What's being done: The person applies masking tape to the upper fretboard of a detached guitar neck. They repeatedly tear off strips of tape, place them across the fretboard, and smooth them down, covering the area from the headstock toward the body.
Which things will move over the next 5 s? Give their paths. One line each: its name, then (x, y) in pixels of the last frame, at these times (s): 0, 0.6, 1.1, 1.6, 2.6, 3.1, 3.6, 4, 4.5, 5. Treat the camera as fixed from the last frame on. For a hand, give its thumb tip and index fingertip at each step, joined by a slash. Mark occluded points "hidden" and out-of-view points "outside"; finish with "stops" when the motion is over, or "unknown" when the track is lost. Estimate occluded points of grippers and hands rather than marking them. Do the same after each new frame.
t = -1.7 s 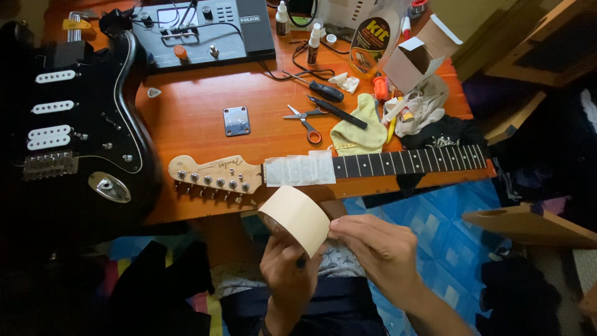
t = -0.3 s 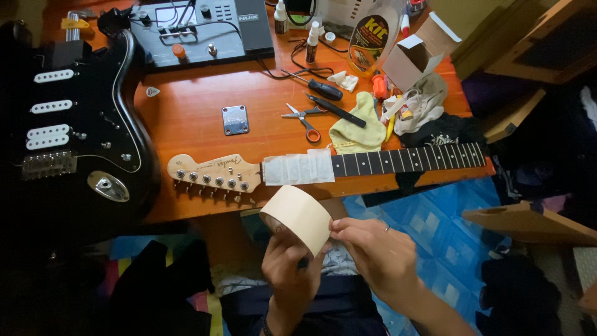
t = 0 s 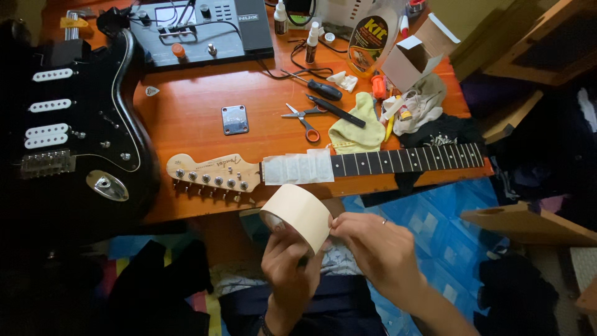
right hand: (337, 233)/(337, 231) (333, 231)/(341, 226) (331, 234)/(344, 231) (334, 230)/(343, 230) (343, 229)/(348, 232) (335, 233)/(349, 227) (342, 228)/(339, 227) (337, 231)/(337, 215) (341, 230)/(340, 222) (342, 228)/(336, 214)

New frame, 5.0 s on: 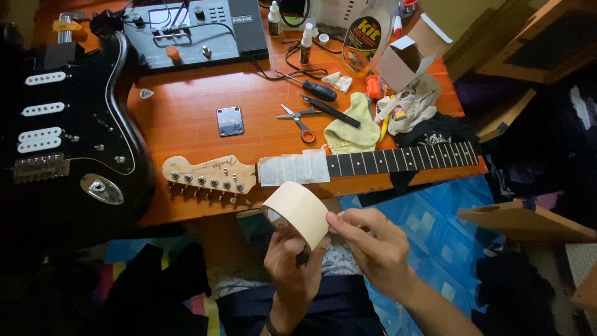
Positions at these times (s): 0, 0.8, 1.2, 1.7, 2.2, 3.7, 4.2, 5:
roll of cream masking tape: (297, 215) (299, 215) (298, 215) (300, 215) (299, 214) (301, 212) (306, 214) (310, 216)
left hand: (325, 237)/(308, 245) (325, 238)/(307, 246) (328, 241)/(306, 250) (327, 240)/(309, 249) (325, 237)/(307, 241) (328, 232)/(309, 230) (332, 239)/(314, 230) (333, 240)/(318, 228)
right hand: (338, 228)/(331, 214) (339, 225)/(341, 210) (343, 227)/(334, 215) (337, 221)/(335, 217) (337, 224)/(331, 221) (330, 225)/(327, 219) (337, 232)/(332, 227) (336, 240)/(333, 234)

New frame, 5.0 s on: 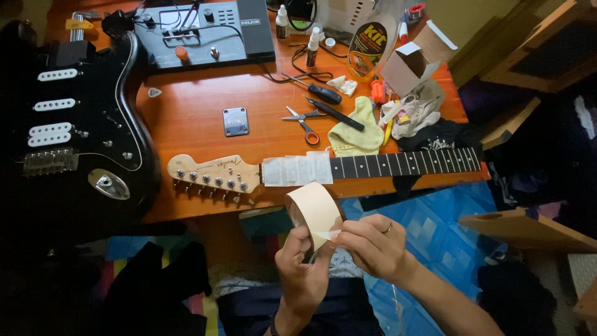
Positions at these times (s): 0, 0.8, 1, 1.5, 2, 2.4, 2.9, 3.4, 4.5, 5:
roll of cream masking tape: (313, 216) (322, 215) (322, 214) (319, 217) (317, 215) (323, 220) (329, 224) (325, 220) (349, 237) (341, 229)
left hand: (336, 240)/(321, 228) (340, 238)/(320, 215) (340, 240)/(320, 210) (339, 243)/(320, 211) (340, 238)/(325, 242) (342, 242)/(325, 248) (347, 248)/(323, 260) (337, 242)/(317, 257) (351, 258)/(337, 265) (350, 249)/(331, 257)
right hand: (339, 240)/(336, 234) (343, 232)/(342, 227) (326, 236)/(339, 217) (327, 223)/(325, 207) (331, 220)/(329, 214) (340, 229)/(335, 218) (345, 247)/(341, 236) (344, 257)/(342, 249) (354, 205)/(353, 200) (345, 204)/(349, 196)

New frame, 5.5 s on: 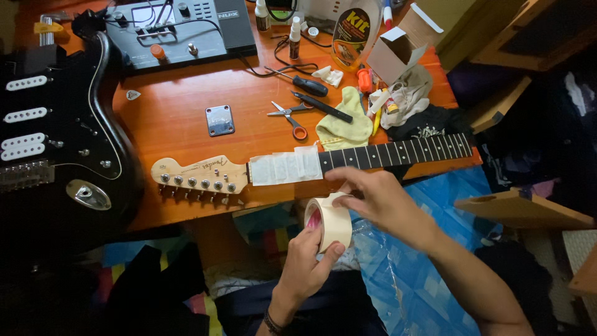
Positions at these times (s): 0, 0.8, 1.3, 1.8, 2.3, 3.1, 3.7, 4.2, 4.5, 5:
roll of cream masking tape: (328, 225) (330, 224) (334, 224) (333, 223) (341, 221) (339, 214) stops
left hand: (341, 243)/(339, 234) (342, 236)/(335, 234) (339, 233)/(332, 235) (337, 230)/(332, 228) (348, 224)/(343, 235) (349, 212)/(319, 187) (354, 204)/(327, 185) stops
right hand: (335, 208)/(326, 176) (343, 226)/(339, 214) (353, 233)/(346, 221) (361, 243)/(347, 232) (351, 181)/(346, 183) (323, 155)/(322, 153) (321, 152)/(319, 148) stops

